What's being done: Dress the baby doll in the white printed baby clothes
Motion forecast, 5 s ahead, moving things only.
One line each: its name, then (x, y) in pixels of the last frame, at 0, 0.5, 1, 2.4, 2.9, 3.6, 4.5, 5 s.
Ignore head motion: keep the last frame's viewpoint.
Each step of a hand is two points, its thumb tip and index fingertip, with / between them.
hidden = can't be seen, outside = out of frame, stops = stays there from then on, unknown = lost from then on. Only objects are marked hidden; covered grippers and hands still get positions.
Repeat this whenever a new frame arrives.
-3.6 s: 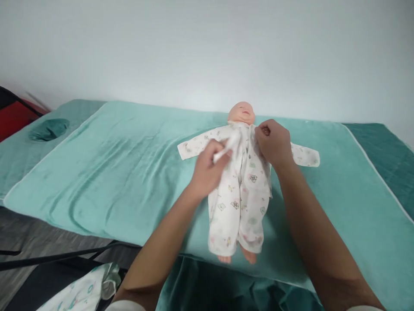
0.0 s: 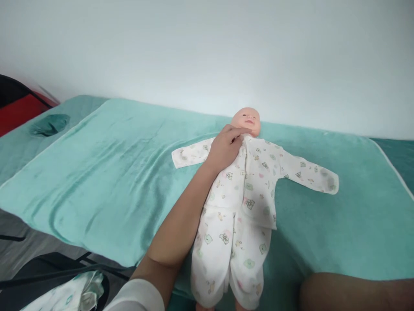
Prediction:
left hand: (239, 138)/(251, 135) (235, 139)/(247, 138) (234, 142)/(245, 141) (247, 151)/(246, 152) (249, 153)/(244, 154) (246, 156)/(246, 151) (241, 181)/(239, 182) (248, 179)/(241, 179)

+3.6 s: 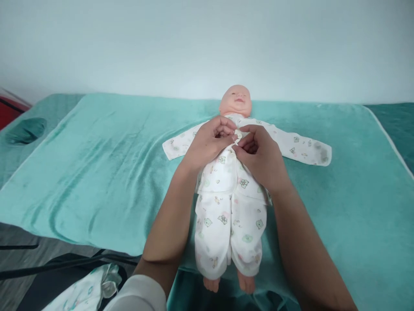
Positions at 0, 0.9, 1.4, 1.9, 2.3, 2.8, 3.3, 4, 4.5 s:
left hand: (237, 137)/(237, 131) (234, 162)/(232, 164) (239, 159)/(233, 160) (245, 157)/(235, 158) (244, 159)/(234, 159) (244, 161)/(234, 159) (241, 163)/(232, 158) (233, 169)/(232, 163) (232, 150)/(235, 147)
right hand: (236, 149)/(239, 132) (243, 170)/(249, 175) (244, 161)/(249, 169) (240, 157)/(244, 167) (242, 151)/(243, 161) (241, 152)/(243, 160) (241, 152)/(242, 160) (236, 158)/(240, 158) (244, 153)/(246, 154)

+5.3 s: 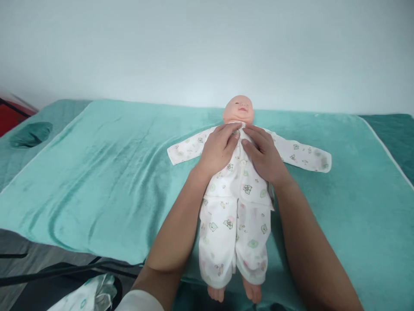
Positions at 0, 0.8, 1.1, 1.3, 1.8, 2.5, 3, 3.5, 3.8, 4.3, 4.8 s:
left hand: (238, 134)/(245, 126) (177, 161)/(172, 145) (171, 159)/(172, 144) (171, 158)/(171, 146) (162, 154)/(162, 147) (176, 171)/(184, 162) (178, 200)/(187, 190) (180, 193)/(187, 187) (179, 193)/(186, 187) (179, 195)/(186, 187) (211, 165)/(218, 167)
right hand: (243, 141)/(241, 130) (302, 170)/(313, 156) (306, 174)/(317, 162) (308, 174)/(317, 162) (310, 174)/(315, 165) (262, 276)/(262, 266) outside (237, 281)/(235, 281) (246, 300)/(246, 297) outside (268, 170)/(265, 172)

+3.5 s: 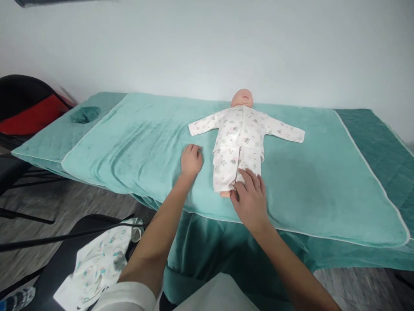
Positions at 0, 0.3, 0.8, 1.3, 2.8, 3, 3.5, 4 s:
left hand: (197, 153)/(202, 150) (197, 153)/(202, 150) (197, 153)/(202, 150) (221, 129)/(225, 134) (231, 146)/(234, 147) (225, 144)/(230, 145) (156, 180)/(156, 176) (120, 247)/(105, 251)
right hand: (236, 190)/(234, 190) (240, 195)/(240, 192) (245, 200)/(244, 201) (258, 133)/(257, 138) (249, 138)/(244, 138) (245, 143)/(242, 145) (271, 165)/(267, 163) (277, 176)/(275, 172)

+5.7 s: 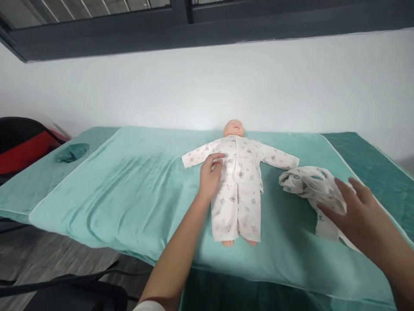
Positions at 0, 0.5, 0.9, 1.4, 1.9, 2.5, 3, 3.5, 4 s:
white baby garment with teal print: (322, 195) (309, 181) stops
left hand: (223, 160)/(225, 155) (233, 138)/(238, 135) (232, 138)/(238, 136) (232, 139)/(238, 136) (231, 140)/(240, 137) (230, 143)/(237, 142) stops
right hand: (315, 200)/(323, 180) (237, 141)/(236, 136) (238, 143)/(236, 139) (238, 143)/(236, 140) (239, 143)/(239, 139) (247, 145)/(241, 146) (246, 145)/(238, 146) (245, 146)/(236, 146) (237, 145)/(237, 146)

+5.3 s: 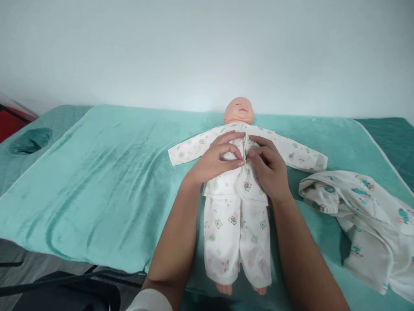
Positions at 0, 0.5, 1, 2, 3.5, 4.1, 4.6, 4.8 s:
white printed baby shirt: (240, 164) (241, 163) (241, 164) (241, 164) (244, 163) (240, 157) stops
left hand: (244, 163)/(242, 165) (242, 162)/(243, 165) (238, 162)/(240, 165) (235, 163)/(238, 165) (216, 136)/(216, 142) (218, 139)/(216, 142) (193, 138)/(194, 140) (202, 140)/(208, 135)
right hand: (251, 154)/(248, 161) (247, 157)/(248, 165) (245, 163)/(246, 166) (243, 163)/(245, 163) (286, 145)/(284, 150) (262, 144)/(265, 140) (290, 133)/(289, 129) (272, 136)/(265, 127)

